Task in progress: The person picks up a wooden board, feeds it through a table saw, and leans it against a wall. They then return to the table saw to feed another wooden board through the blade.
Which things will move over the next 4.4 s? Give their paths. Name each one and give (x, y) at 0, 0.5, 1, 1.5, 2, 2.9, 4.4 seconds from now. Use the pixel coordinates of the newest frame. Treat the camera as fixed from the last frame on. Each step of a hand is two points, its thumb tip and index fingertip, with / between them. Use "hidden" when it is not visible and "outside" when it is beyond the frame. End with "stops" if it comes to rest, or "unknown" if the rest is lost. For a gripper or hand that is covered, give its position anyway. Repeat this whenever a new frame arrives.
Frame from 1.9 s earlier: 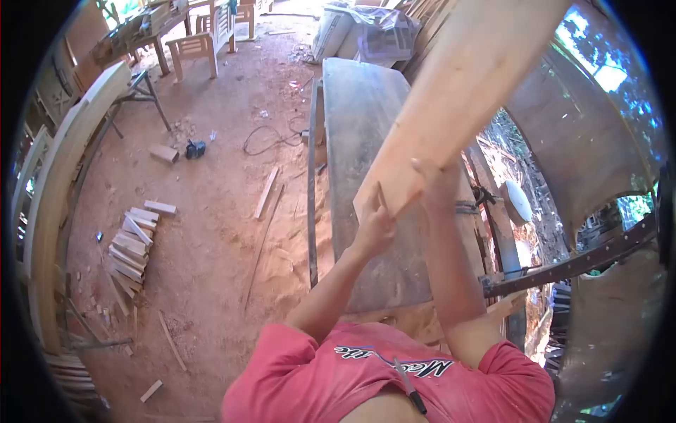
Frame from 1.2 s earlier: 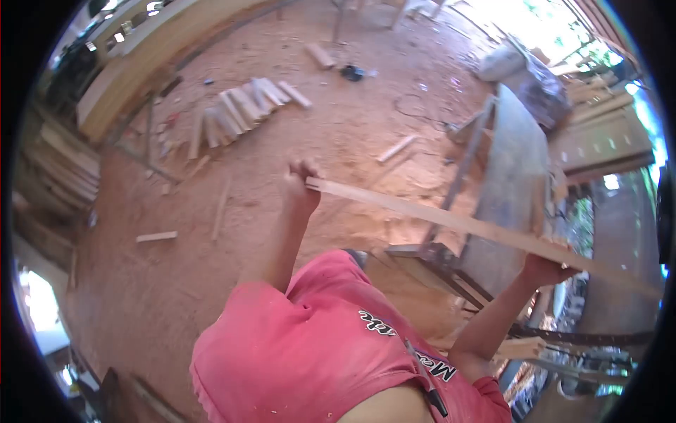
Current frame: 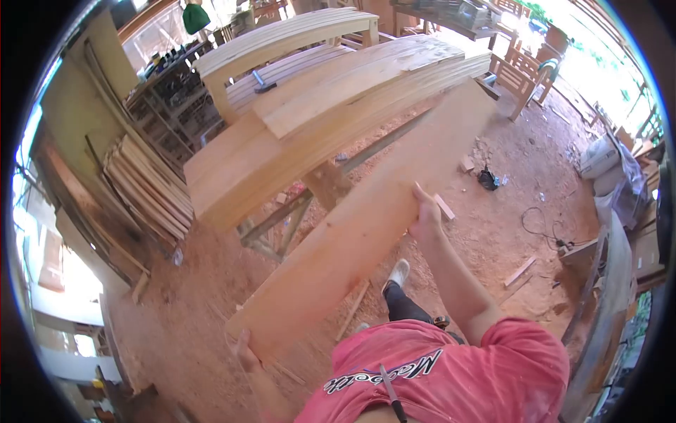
light wooden board: (364, 222) (314, 144) (315, 108) (334, 100) (343, 105) (357, 63) (357, 63)
left hand: (245, 330)/(233, 318) (210, 250)/(198, 247) (207, 156)/(207, 155) (246, 123)/(241, 123) (263, 107)/(257, 111) (341, 142)/(338, 147) (501, 394)/(499, 390)
right hand: (416, 183)/(408, 179) (356, 94)/(352, 101) (326, 88)/(334, 75) (349, 71)/(369, 64) (352, 70)/(371, 63) (408, 381)/(403, 383) outside

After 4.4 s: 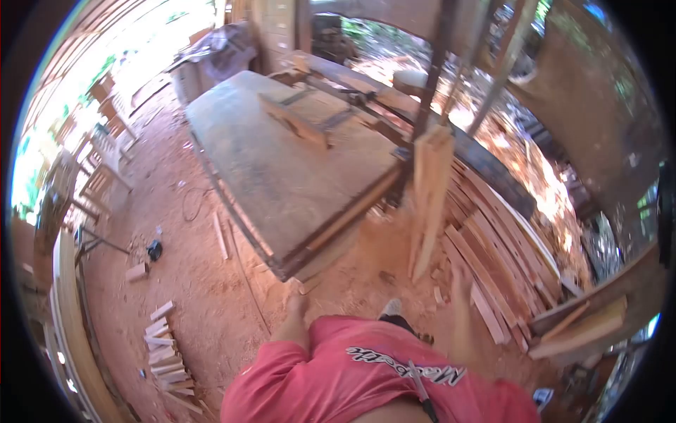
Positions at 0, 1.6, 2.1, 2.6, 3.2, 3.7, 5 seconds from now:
light wooden board with dark stain: (431, 201) (430, 195) (386, 55) (324, 53) (309, 62) (297, 71) (298, 79)
left hand: (306, 295)/(305, 294) (321, 274)/(294, 271) (334, 66)/(303, 77) (345, 115)/(317, 114) (332, 108)/(310, 108) (324, 109)/(309, 106) (313, 103)/(296, 97)
right hand: (454, 262)/(453, 267) (613, 65)/(602, 48) (436, 30)/(453, 13) (316, 2)/outside (296, 35)/(297, 26) (301, 59)/(299, 55) (285, 56)/(285, 49)

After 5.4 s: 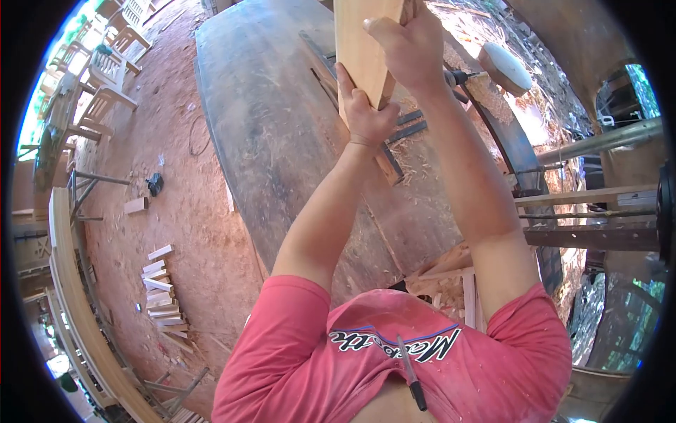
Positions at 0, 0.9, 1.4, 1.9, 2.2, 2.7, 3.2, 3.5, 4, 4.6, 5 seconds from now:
light wooden board with dark stain: (364, 42) (337, 27) (323, 3) outside outside (286, 1) outside hidden (276, 422) (572, 242) (496, 118)
left hand: (390, 102)/(368, 88) (366, 68)/(346, 62) (356, 57)/(336, 48) (344, 43)/(323, 33) (332, 30)/(313, 23) (300, 19)/(290, 13) (286, 161)/(260, 135) (249, 346)/(161, 309) (214, 398)/(119, 380) (543, 168)/(473, 175) (429, 80)/(399, 88)
right hand: (381, 19)/outside outside outside outside outside outside (217, 77)/(212, 26) (333, 224)/(318, 125) (518, 412)/(538, 389) (636, 287)/(655, 244) unknown

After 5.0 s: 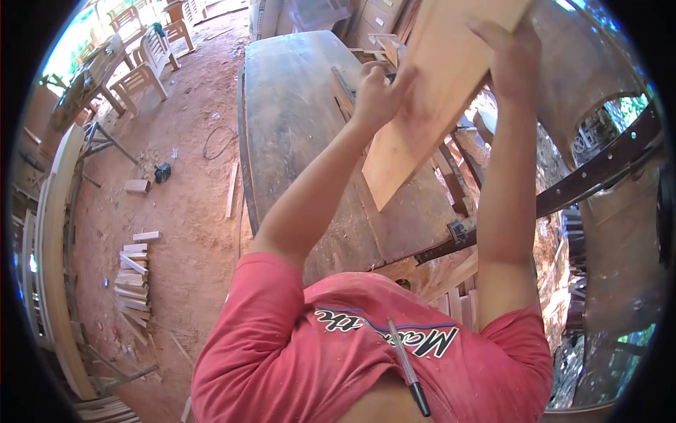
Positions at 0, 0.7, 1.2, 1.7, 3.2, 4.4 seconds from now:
light wooden board with dark stain: (444, 85) (404, 67) (396, 67) (392, 68) (368, 63) (344, 17)
left hand: (412, 76)/(397, 90) (405, 143)/(384, 129) (404, 134)/(387, 120) (398, 131)/(384, 117) (379, 99)/(368, 85) (352, 65)/(343, 60)
right hand: (479, 22)/outside (432, 8)/outside (403, 70)/(405, 57) (397, 64)/(401, 54) (382, 39)/(380, 30) (345, 17)/(346, 7)

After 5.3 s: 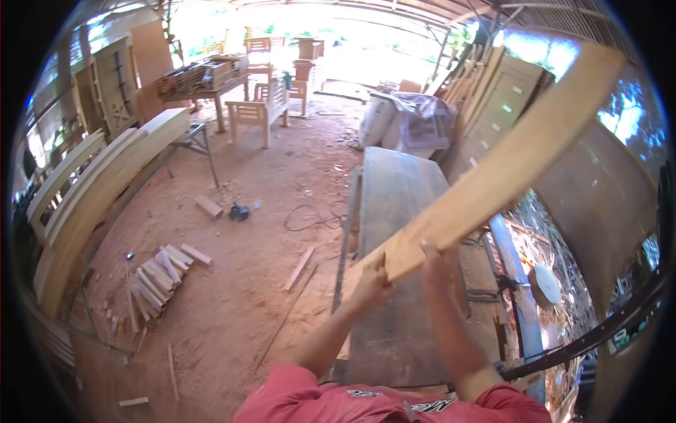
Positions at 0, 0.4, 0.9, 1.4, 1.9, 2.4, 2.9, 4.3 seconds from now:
light wooden board with dark stain: (496, 180) (408, 298) (256, 396) (147, 356) (78, 310) (64, 239) (78, 209) (85, 198)
left hand: (386, 277)/(382, 258) (217, 335)/(229, 332) (128, 390)/(141, 401) (114, 417)/outside unknown
right hand: (423, 243)/(437, 225) (393, 341)/(389, 309) (276, 421)/(269, 397) (140, 365)/(139, 351) (79, 293)/(82, 294) (76, 219)/(79, 222) (88, 190)/(102, 186) outside

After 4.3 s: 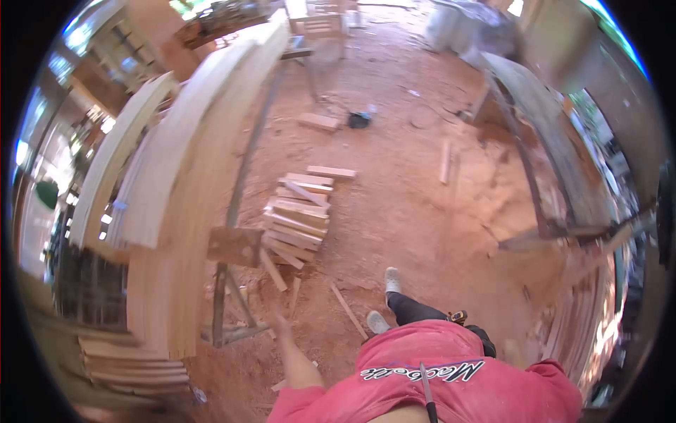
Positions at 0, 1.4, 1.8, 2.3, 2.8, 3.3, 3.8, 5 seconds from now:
light wooden board with yellow streak: hidden (621, 248) (616, 253) (626, 268) (654, 236) (651, 187) (633, 154) (615, 133)
left hand: (270, 307)/(272, 302) (615, 251)/(611, 253) (628, 246)/(626, 240) (630, 262)/(629, 258) unknown
right hand: (505, 331)/(506, 333) (546, 365)/(541, 366) (543, 370)/(540, 369) (599, 314)/(598, 313) (645, 249)/(645, 244) unknown

